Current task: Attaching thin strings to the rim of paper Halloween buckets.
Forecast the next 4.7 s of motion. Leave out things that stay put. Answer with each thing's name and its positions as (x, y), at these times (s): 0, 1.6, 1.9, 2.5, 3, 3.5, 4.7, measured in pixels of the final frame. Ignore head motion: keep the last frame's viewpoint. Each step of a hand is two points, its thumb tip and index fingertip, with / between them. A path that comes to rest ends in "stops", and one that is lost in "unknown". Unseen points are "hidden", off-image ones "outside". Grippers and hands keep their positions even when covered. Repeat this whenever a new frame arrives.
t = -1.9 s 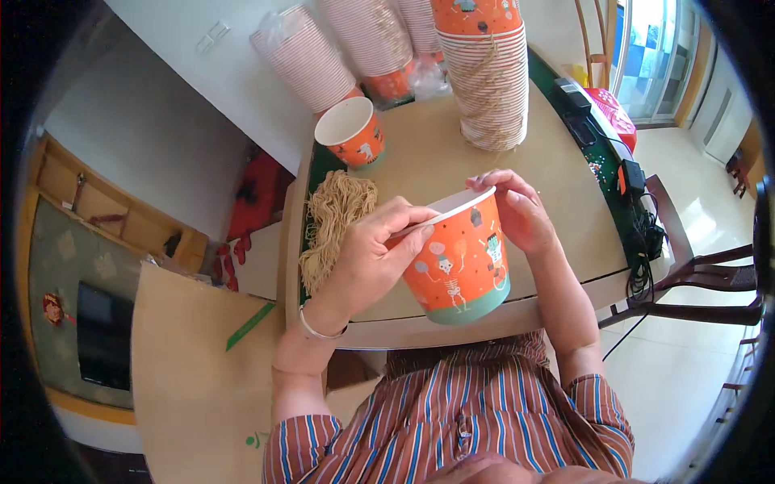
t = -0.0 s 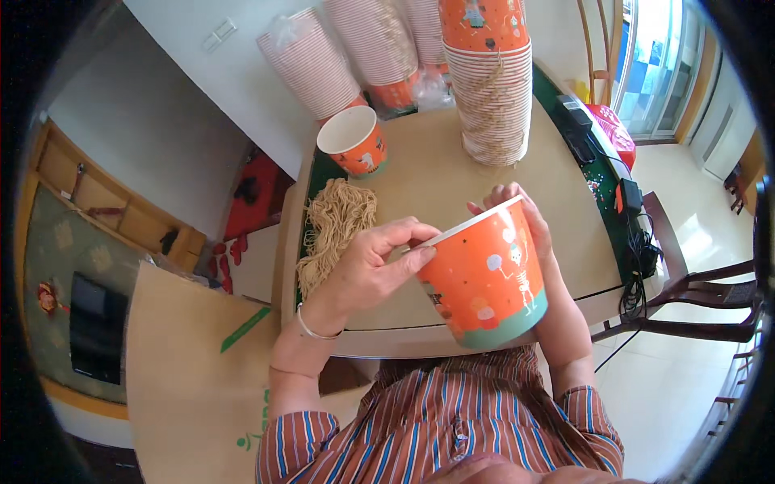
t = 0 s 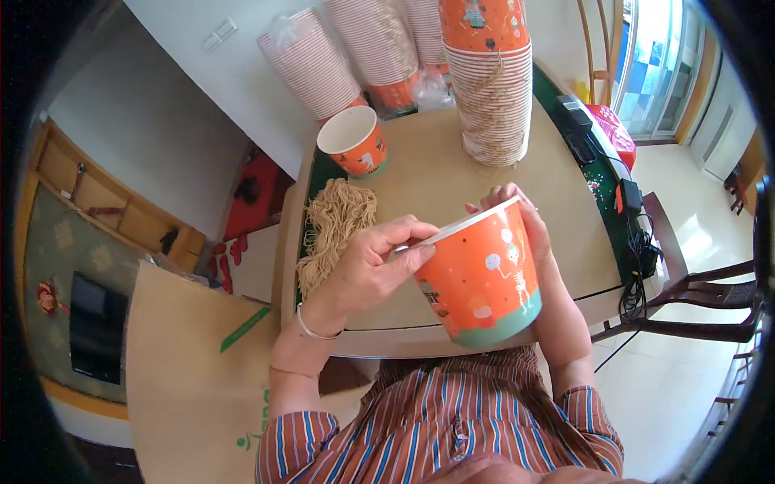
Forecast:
orange Halloween paper bucket: (480, 273) (492, 278) (488, 269) (493, 258) (509, 256) (528, 253) (517, 254)
left hand: (432, 256)/(442, 241) (457, 249)/(463, 242) (472, 232)/(477, 229) (487, 218)/(486, 219) (504, 216)/(503, 214) (513, 222)/(522, 218) (502, 229)/(509, 220)
right hand: (523, 197)/(511, 201) (530, 201)/(518, 209) (532, 198)/(518, 203) (530, 210)/(521, 217) (544, 206)/(540, 208) (553, 206)/(547, 211) (544, 208)/(542, 212)

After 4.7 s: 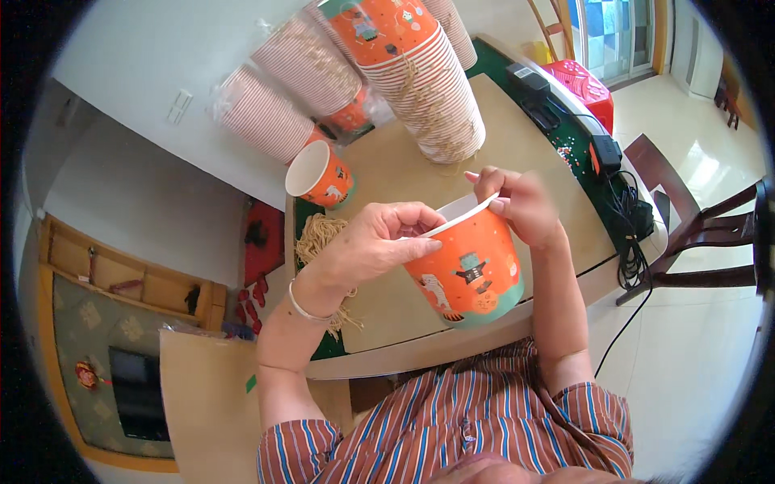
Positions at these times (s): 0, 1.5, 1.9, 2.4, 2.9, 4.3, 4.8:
orange Halloween paper bucket: (466, 263) (470, 262) (475, 257) (477, 255) (450, 264) (433, 222) (421, 234)
left hand: (438, 244)/(450, 229) (421, 235)/(431, 229) (419, 233)/(432, 222) (418, 232)/(430, 221) (429, 239)/(438, 231) (420, 294)/(437, 276) (409, 312)/(430, 296)

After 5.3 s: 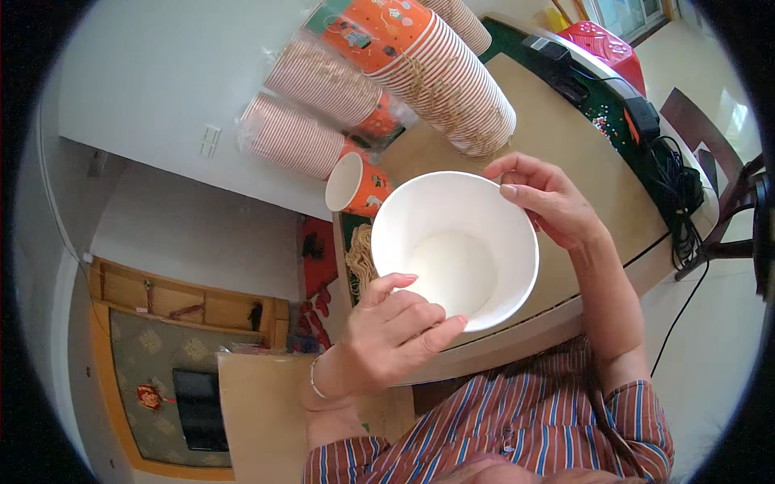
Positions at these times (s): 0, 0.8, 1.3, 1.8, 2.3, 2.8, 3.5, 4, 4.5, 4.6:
orange Halloween paper bucket: (455, 250) (458, 249) (429, 257) (427, 277) (437, 296) (427, 296) (445, 303) (459, 314) (456, 304) (455, 303)
left hand: (438, 332)/(458, 317) (458, 355)/(477, 336) (388, 306)/(353, 283) (361, 288)/(350, 265) (373, 274)/(376, 250) (372, 255)/(377, 243) (414, 248)/(425, 245) (448, 255)/(461, 259) (412, 285)/(421, 281) (418, 286)/(426, 282)
right hand: (500, 185)/(486, 175) (499, 200)/(488, 179) (482, 218)/(478, 200) (480, 243)/(474, 225) (472, 220)/(455, 231) (459, 252)/(434, 238) (452, 255)/(433, 242) (456, 256)/(461, 262) (451, 261)/(456, 262) (451, 260)/(456, 261)

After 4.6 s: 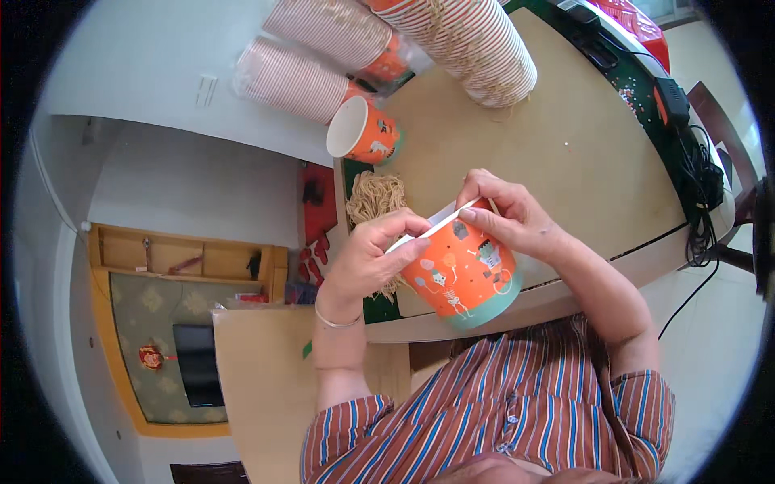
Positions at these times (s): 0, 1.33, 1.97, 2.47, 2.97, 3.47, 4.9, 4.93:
orange Halloween paper bucket: (463, 264) (440, 235) (444, 252) (435, 245) (455, 210) stops
left hand: (424, 244)/(433, 239) (442, 247)/(439, 243) (449, 273)/(448, 264) (455, 285)/(459, 274) (429, 267)/(419, 258) (407, 287)/(407, 280) (418, 285)/(412, 283) (418, 285)/(412, 283)
right hand: (463, 217)/(467, 219) (470, 246)/(470, 229) (481, 268)/(472, 256) (484, 267)/(474, 259) (498, 250)/(489, 244) (507, 275)/(492, 264) (465, 324)/(461, 319) (465, 324)/(461, 319)

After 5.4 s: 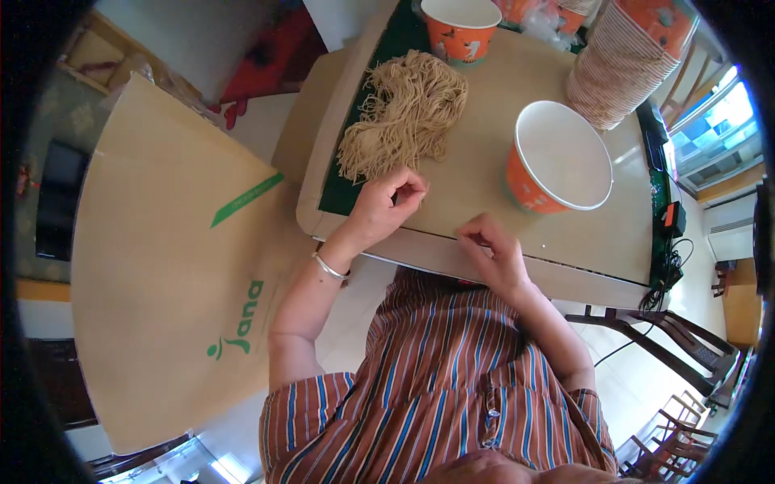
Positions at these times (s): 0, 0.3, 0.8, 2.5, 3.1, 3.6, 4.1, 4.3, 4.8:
thin beige string: (421, 177) (424, 176) (424, 186) (442, 204) (518, 266) (528, 268) stops
left hand: (420, 196)/(418, 192) (425, 194)/(422, 188) (425, 212)/(420, 205) (443, 234)/(448, 208) (469, 259)/(480, 238) (541, 249)/(548, 239) (537, 241)/(542, 236) (540, 235)/(544, 229) (532, 199)/(540, 193)
right hand: (463, 243)/(461, 234) (441, 202)/(438, 196) (436, 205)/(435, 204) (477, 228)/(474, 227) (580, 245)/(578, 248) (550, 246)/(543, 248) (548, 245)/(543, 246) (547, 246)/(541, 248) (552, 226)/(547, 230)

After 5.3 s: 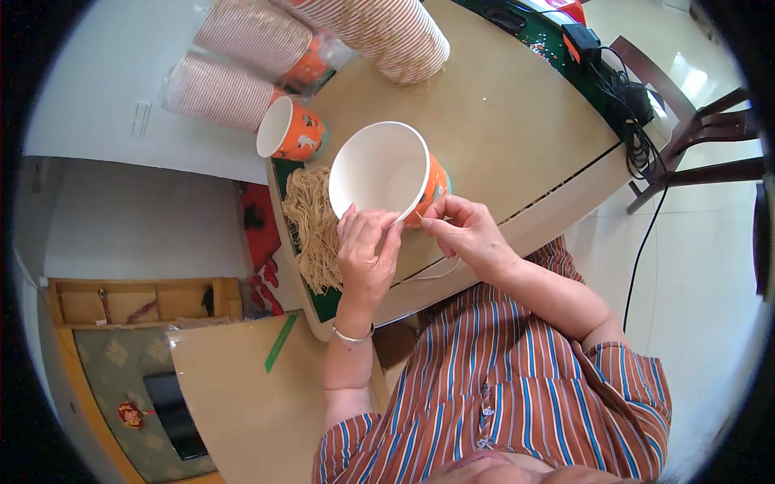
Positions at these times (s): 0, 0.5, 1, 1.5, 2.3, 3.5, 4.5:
thin beige string: (434, 277) (433, 277) (428, 277) (426, 278) (437, 220) (421, 196) (439, 181)
left hand: (398, 224)/(396, 219) (399, 227)/(397, 220) (397, 215)/(402, 204) (403, 212)/(408, 202) (393, 193)/(397, 191) (406, 186)/(405, 176) (429, 186)/(434, 187)
right hand: (424, 220)/(428, 224) (422, 219)/(426, 223) (419, 215)/(423, 222) (420, 213)/(422, 222) (429, 229)/(428, 231) (419, 188)/(424, 181) (445, 179)/(450, 159)

